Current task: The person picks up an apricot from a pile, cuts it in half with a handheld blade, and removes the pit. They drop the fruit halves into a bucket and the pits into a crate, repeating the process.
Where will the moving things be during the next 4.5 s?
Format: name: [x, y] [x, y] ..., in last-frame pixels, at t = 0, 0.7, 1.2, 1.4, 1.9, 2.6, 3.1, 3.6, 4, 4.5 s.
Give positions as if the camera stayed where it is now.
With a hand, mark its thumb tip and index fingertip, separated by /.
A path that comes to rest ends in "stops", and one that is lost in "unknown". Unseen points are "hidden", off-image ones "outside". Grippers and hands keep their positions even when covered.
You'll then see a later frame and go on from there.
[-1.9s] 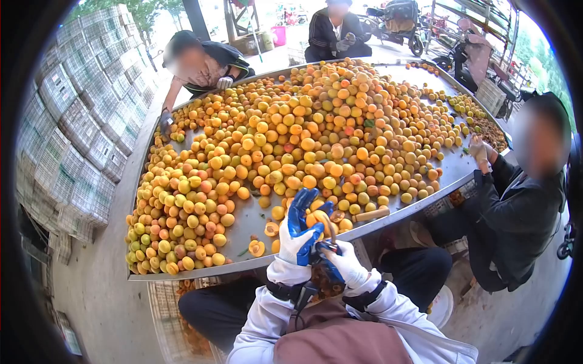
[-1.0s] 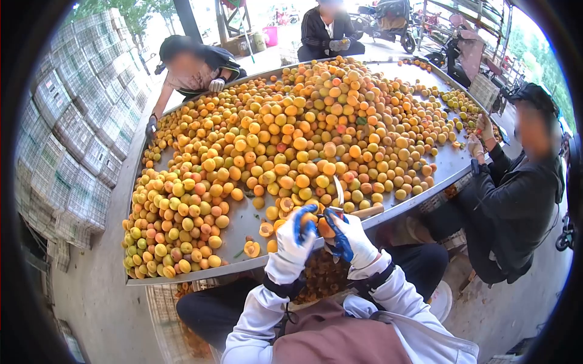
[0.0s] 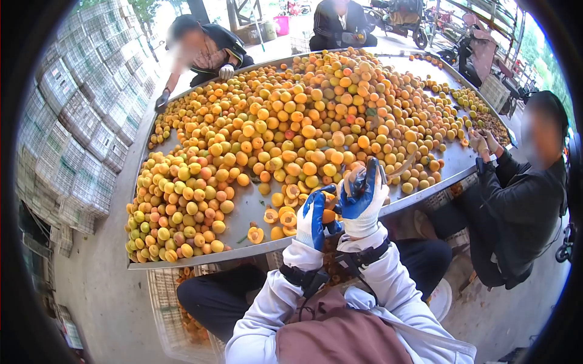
curved-blade knife: [386, 177] [383, 177] [343, 181] [330, 201] [330, 217] [351, 216] [336, 231] [337, 233] [333, 241] [329, 256]
orange apricot: [327, 216] [331, 214] [307, 217] [306, 225] [312, 246] [310, 244] [319, 245] [313, 259] [315, 254] [221, 242]
left hand: [336, 216]/[327, 197] [338, 208]/[331, 190] [301, 191]/[312, 201] [305, 214]/[304, 205] [318, 245]/[318, 226] [312, 241]/[313, 223] [322, 238]/[326, 220] [324, 243]/[327, 231] [321, 264]/[322, 239] [233, 251]/[213, 227]
right hand: [352, 182]/[361, 161] [373, 164]/[370, 175] [328, 185]/[329, 187] [316, 216]/[320, 202] [326, 228]/[327, 216] [340, 222]/[340, 221] [326, 239]/[331, 233] [326, 246]/[326, 238] [322, 255]/[318, 252] [323, 273]/[325, 268]

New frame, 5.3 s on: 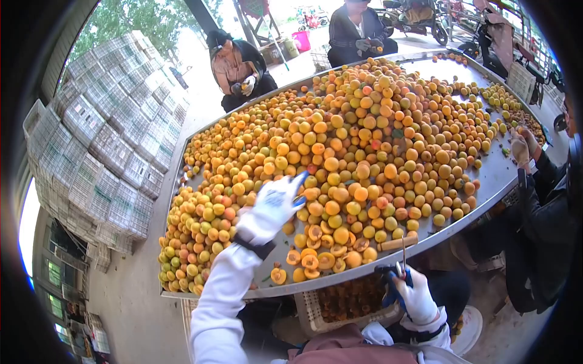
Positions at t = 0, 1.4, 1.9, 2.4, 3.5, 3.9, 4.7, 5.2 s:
curved-blade knife: [404, 265] [324, 302] [337, 299] [343, 292] [354, 298] [353, 300] [340, 301] [347, 277]
yellow-orange apricot: hidden [301, 284] [316, 298] [327, 289] [334, 293] [337, 293] [337, 290] [336, 283]
left hand: [305, 200]/[304, 174] [306, 301]/[300, 266] [318, 311]/[318, 284] [323, 292]/[333, 286] [347, 309]/[331, 269] [339, 302]/[345, 287] [339, 293]/[347, 281] [331, 283]/[338, 275]
right hand: [391, 277]/[383, 269] [323, 311]/[323, 305] [330, 313]/[328, 306] [328, 300]/[328, 294] [341, 304]/[336, 302] [342, 303]/[341, 300] [329, 305]/[325, 296] [338, 286]/[338, 273]

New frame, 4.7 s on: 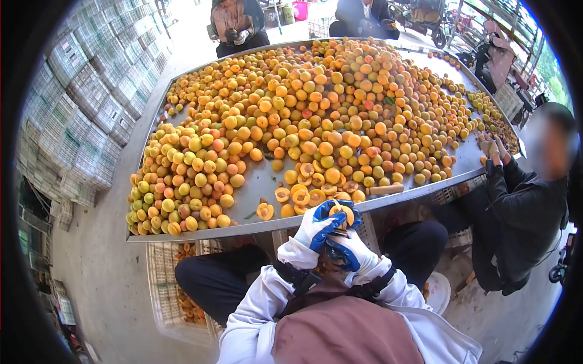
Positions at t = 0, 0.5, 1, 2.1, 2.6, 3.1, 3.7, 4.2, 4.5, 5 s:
curved-blade knife: [339, 232] [349, 205] [376, 192] [412, 181] [392, 189] [366, 206] [361, 207] [360, 211] [347, 226] [333, 236]
yellow-orange apricot: [342, 216] [337, 212] [308, 210] [316, 193] hidden hidden hidden hidden hidden hidden
yellow-green apricot: hidden hidden hidden hidden hidden hidden hidden [294, 141] [296, 192] [303, 214]
left hand: [345, 217]/[350, 208] [332, 212]/[337, 205] [312, 214]/[318, 198] [324, 187]/[322, 178] [339, 197]/[341, 182] [223, 201]/[223, 189] [290, 157]/[281, 135] [300, 146]/[297, 132] [302, 197]/[296, 180] [309, 222]/[302, 207]
right hand: [329, 235]/[322, 228] [340, 215]/[340, 200] [357, 197]/[356, 203] [395, 176]/[383, 176] [381, 187]/[371, 194] [356, 214]/[352, 215] [359, 218]/[359, 211] [359, 223]/[362, 218] [346, 240]/[346, 235] [328, 246]/[330, 251]

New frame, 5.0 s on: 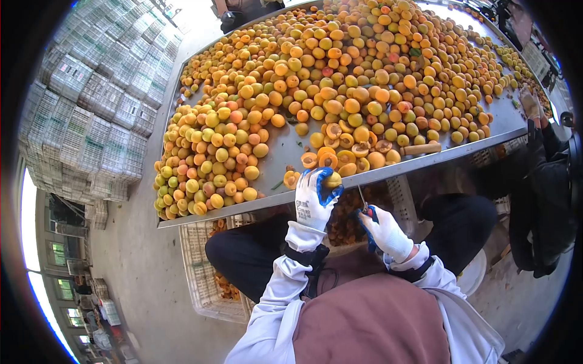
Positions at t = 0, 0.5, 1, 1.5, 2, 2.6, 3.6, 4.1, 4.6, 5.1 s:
curved-blade knife: [365, 204] [346, 207] [343, 205] [342, 198] [344, 192] [334, 177] [518, 223] [356, 201] stops
yellow-green apricot: [332, 180] [324, 184] [325, 184] [329, 187] [310, 179] [301, 187] [354, 191] [331, 181] [343, 183] [355, 183]
left hand: [339, 188]/[330, 173] [328, 195]/[321, 173] [328, 199]/[320, 173] [328, 200]/[322, 177] [315, 188]/[307, 171] [298, 198]/[296, 173] [352, 199]/[351, 168] [326, 188]/[327, 160] [337, 188]/[345, 169] [347, 180]/[359, 176]
right hand: [360, 216]/[363, 220] [343, 217]/[349, 217] [342, 217]/[348, 217] [340, 208]/[342, 216] [341, 197]/[338, 208] [346, 191]/[351, 177] [504, 236]/[504, 226] [352, 217]/[351, 220] [350, 213]/[348, 213] [353, 211]/[339, 212]

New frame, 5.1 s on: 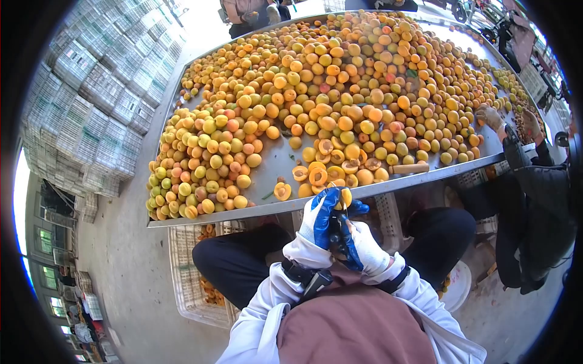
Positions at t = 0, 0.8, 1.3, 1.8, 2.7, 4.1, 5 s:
curved-blade knife: [343, 216] [363, 173] [379, 157] [337, 189] [396, 177] [364, 193] [362, 189]
yellow-green apricot: [343, 198] [340, 195] [318, 180] [289, 216] hidden hidden hidden
left hand: [334, 195]/[346, 192] [347, 198]/[342, 177] [317, 176]/[323, 167] [285, 197]/[295, 187] [362, 123]/[361, 102] [355, 181]/[357, 162] [357, 170]/[364, 166]
right hand: [339, 224]/[325, 225] [352, 186]/[348, 194] [364, 163]/[363, 172] [329, 200]/[332, 181] [393, 187]/[390, 174] [356, 209]/[354, 206] [355, 199]/[350, 199]

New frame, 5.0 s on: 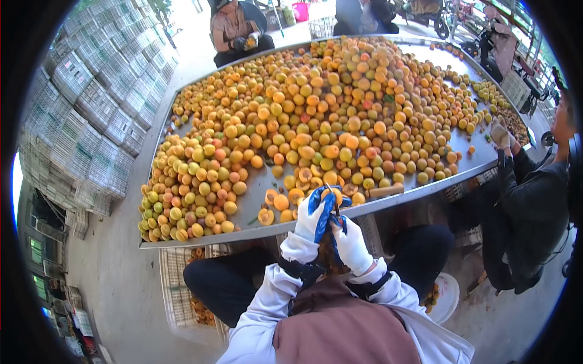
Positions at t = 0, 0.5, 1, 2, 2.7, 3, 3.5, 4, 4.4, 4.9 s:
curved-blade knife: [337, 213] [347, 193] [352, 188] [357, 175] [251, 228] [312, 213] [390, 188] [370, 200] [332, 223] [325, 234]
orange apricot: [332, 197] [335, 216] [337, 214] [344, 200] [246, 244] [164, 276] hidden hidden hidden hidden
orange apricot: hidden hidden hidden hidden hidden hidden hidden [335, 153] [306, 203] [304, 225]
left hand: [329, 196]/[337, 192] [341, 224]/[337, 201] [338, 209]/[337, 198] [298, 186]/[303, 181] [236, 236]/[247, 228] [158, 267]/[158, 260] [287, 170]/[283, 144] [337, 163]/[335, 145] [309, 214]/[313, 191] [306, 238]/[311, 217]
right hand: [331, 222]/[327, 222] [343, 208]/[333, 205] [347, 195]/[336, 201] [353, 186]/[338, 186] [245, 239]/[254, 226] [307, 217]/[306, 215] [381, 193]/[371, 196] [365, 207]/[363, 210] [331, 237]/[330, 231] [319, 250]/[317, 248]

